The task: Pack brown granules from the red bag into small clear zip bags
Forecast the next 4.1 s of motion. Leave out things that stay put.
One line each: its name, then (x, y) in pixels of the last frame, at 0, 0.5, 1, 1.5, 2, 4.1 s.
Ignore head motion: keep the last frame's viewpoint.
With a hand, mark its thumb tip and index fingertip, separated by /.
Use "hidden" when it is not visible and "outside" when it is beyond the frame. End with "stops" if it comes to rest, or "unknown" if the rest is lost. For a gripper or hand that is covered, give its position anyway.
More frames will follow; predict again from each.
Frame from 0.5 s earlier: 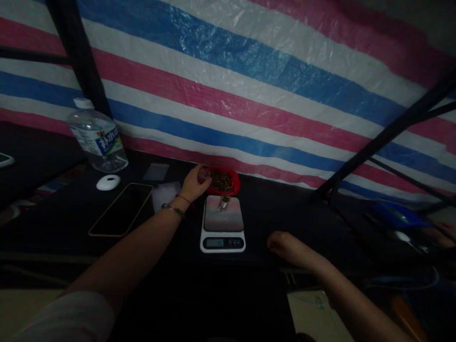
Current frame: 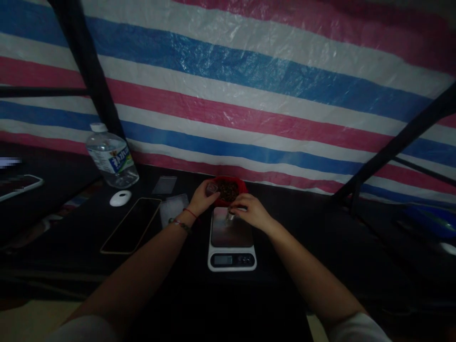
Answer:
right hand: (233, 207)/(232, 208) (231, 202)/(228, 198) (233, 200)/(230, 199) (235, 195)/(230, 195) (234, 211)/(230, 211) unknown

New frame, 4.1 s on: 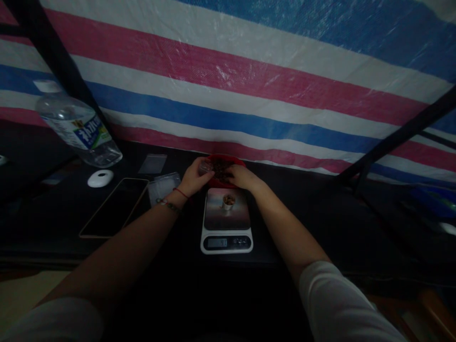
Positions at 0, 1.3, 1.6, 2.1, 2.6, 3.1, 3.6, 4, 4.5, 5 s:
left hand: (214, 173)/(211, 163) (213, 173)/(211, 162) (213, 173)/(211, 162) (213, 173)/(211, 163) (213, 173)/(211, 162) (215, 176)/(213, 164) (217, 179)/(214, 161) (219, 179)/(215, 169) (218, 179)/(214, 173) (218, 180)/(215, 174)

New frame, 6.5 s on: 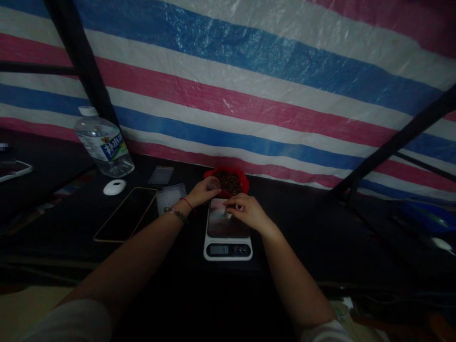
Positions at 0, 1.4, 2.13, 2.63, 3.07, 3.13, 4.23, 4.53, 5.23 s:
small clear zip bag with granules: (213, 184) (214, 184) (213, 184) (212, 186) (200, 197) (198, 201) (218, 209) (223, 207) (228, 215)
small measuring cup: (229, 212) (230, 211) (230, 211) (230, 211) (230, 211) (230, 211) (233, 205) (235, 202) hidden
left hand: (222, 191)/(220, 183) (222, 191)/(220, 184) (221, 190)/(220, 184) (220, 191)/(218, 184) (209, 203)/(206, 193) (207, 205)/(205, 196) (225, 218)/(222, 202) (232, 213)/(229, 200) (228, 207)/(225, 198)

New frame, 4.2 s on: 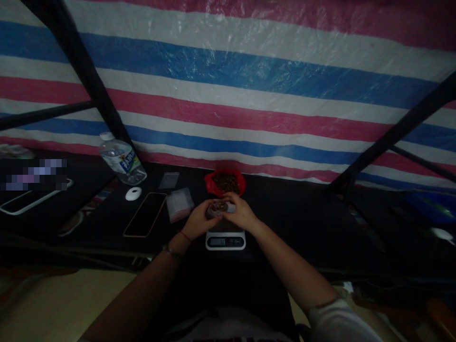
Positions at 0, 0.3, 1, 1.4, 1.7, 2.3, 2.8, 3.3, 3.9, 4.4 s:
small clear zip bag with granules: (215, 210) (218, 208) (223, 214) (220, 212) (220, 214) (215, 218) (228, 217) (228, 233) (228, 235) (226, 242)
left hand: (220, 217)/(219, 204) (226, 213)/(224, 202) (222, 209)/(221, 201) (221, 207)/(220, 199) (217, 203)/(215, 197) (213, 206)/(224, 207) (227, 229)/(228, 223) (224, 228)/(224, 227) (221, 231)/(222, 232) (225, 239)/(226, 242)
right hand: (222, 213)/(222, 199) (227, 210)/(220, 201) (231, 216)/(226, 207) (224, 214)/(221, 207) (226, 212)/(223, 208) (220, 214)/(217, 207) (233, 216)/(233, 204) (234, 228)/(235, 229) (234, 230)/(235, 232) (230, 237)/(228, 240)

